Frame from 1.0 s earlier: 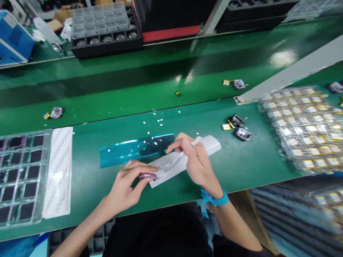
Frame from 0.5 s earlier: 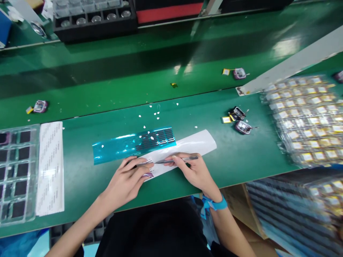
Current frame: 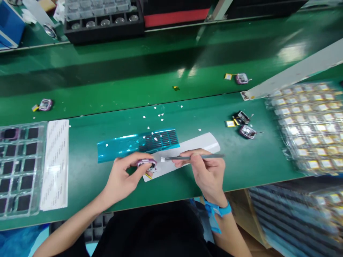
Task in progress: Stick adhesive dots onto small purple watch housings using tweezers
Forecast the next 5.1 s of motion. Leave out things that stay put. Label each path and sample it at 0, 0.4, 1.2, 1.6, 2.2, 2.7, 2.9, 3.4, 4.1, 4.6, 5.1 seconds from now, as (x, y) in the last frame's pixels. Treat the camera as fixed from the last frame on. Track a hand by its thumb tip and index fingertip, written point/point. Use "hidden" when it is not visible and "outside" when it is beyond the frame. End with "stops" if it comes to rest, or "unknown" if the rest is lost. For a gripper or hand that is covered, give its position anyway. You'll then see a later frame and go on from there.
purple watch housing with yellow-edged battery: (147, 165) (149, 162) (145, 160) (146, 165) (137, 157) (139, 157) (138, 157) (141, 159) (124, 137) (119, 140) (121, 142)
metal tweezers: (193, 157) (181, 158) (169, 152) (173, 158) (164, 147) (164, 147) (163, 146) (168, 144) (149, 149) (149, 163) (149, 164)
small white adhesive dot: (162, 160) (148, 163) (144, 162) hidden hidden hidden hidden hidden hidden hidden hidden
left hand: (150, 164)/(155, 162) (155, 167)/(161, 149) (150, 168)/(155, 148) (144, 165)/(155, 154) (133, 157)/(142, 153) (134, 157)/(144, 154) (134, 157)/(143, 155) (133, 161)/(145, 162) (124, 138)/(124, 142) (125, 139)/(119, 144) (126, 141)/(119, 148)
right hand: (190, 153)/(178, 155) (177, 153)/(164, 158) (163, 150)/(152, 154) (168, 154)/(157, 157) (157, 146)/(148, 145) (156, 147)/(148, 145) (155, 146)/(147, 145) (160, 142)/(149, 138) (150, 149)/(134, 142) (142, 156)/(133, 159) (142, 157)/(134, 157)

